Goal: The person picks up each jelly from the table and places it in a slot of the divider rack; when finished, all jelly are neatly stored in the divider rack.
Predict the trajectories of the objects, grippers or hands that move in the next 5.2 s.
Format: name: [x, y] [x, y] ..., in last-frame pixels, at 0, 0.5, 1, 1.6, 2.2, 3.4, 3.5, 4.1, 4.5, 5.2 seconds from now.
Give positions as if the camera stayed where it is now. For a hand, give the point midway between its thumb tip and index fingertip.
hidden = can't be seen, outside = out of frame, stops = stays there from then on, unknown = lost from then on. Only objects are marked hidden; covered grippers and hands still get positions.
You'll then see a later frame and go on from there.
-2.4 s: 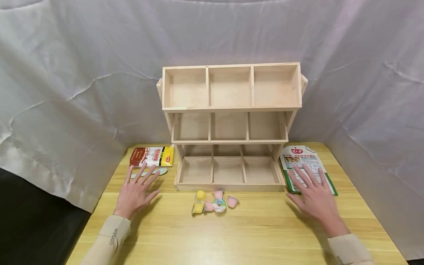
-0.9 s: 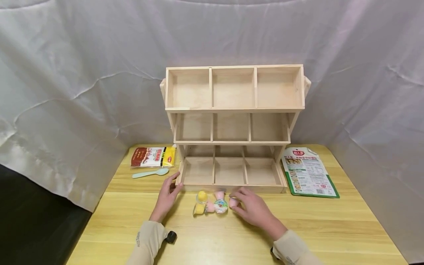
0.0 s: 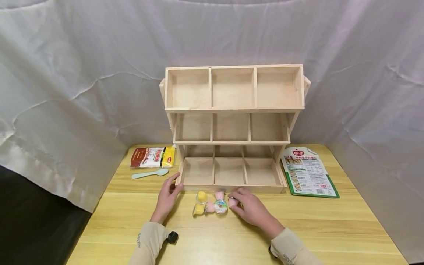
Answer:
pink jelly cup: [233, 202] [234, 205] [233, 206] [233, 198] [229, 191] [197, 170] [197, 169] [195, 169] [195, 169] [191, 171]
right hand: [231, 201] [231, 203] [232, 205] [232, 197] [229, 190] [195, 170] stops

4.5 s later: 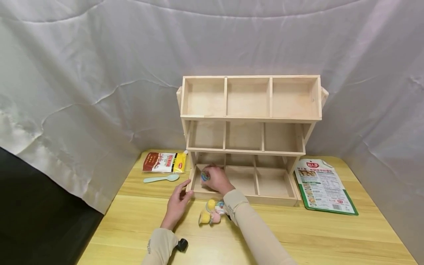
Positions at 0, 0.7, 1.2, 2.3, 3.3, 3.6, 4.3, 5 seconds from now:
pink jelly cup: [230, 204] [230, 204] [230, 204] [232, 208] [232, 210] [232, 203] [218, 186] [216, 184]
right hand: [203, 178] [203, 178] [220, 179] [231, 208] [235, 210] [233, 204] [219, 185] [214, 184]

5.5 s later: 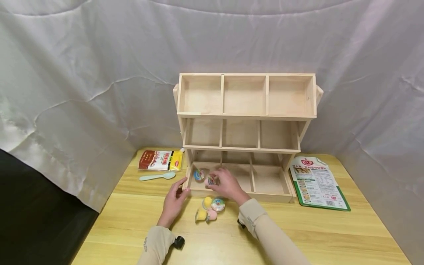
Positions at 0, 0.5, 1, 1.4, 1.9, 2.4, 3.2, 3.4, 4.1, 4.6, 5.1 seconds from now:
right hand: [210, 181] [209, 182] [209, 182] [209, 182] [207, 181] [206, 181] [214, 176] [222, 175] [237, 174] [229, 188] [219, 202]

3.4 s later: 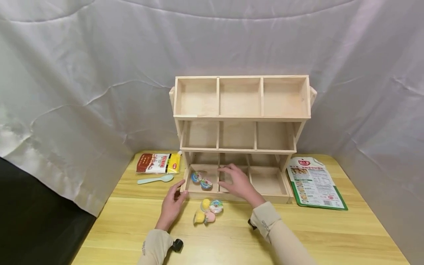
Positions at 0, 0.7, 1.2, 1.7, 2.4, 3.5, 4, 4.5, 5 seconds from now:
jelly cup with printed lid: [216, 207] [216, 207] [216, 207] [216, 207] [216, 206] [228, 193] [242, 186] [253, 181] [261, 178]
right hand: [219, 176] [235, 175] [226, 189] [217, 203] [213, 207] [225, 193] [239, 186] [251, 180] [259, 177]

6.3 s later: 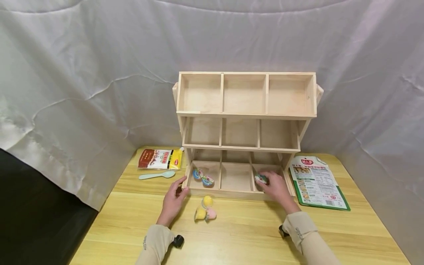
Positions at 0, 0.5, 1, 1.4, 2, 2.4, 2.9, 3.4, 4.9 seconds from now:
right hand: [259, 178] [259, 179] [257, 175] [245, 178] [215, 197] [209, 200] [208, 200] [210, 201] [207, 211]

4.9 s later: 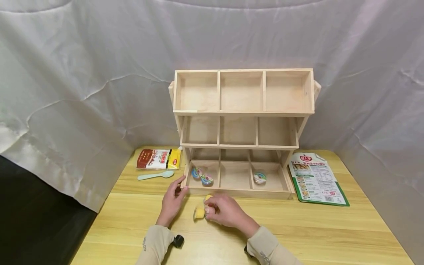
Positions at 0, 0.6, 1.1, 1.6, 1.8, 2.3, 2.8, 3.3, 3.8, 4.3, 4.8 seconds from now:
pink jelly cup: [210, 211] [211, 210] [211, 209] [214, 209] [214, 208] [217, 208] [231, 189] [249, 176] [270, 169] [274, 172] [278, 173]
right hand: [207, 211] [207, 208] [209, 208] [211, 208] [212, 208] [214, 207] [230, 188] [249, 176] [270, 168] [274, 171] [277, 171]

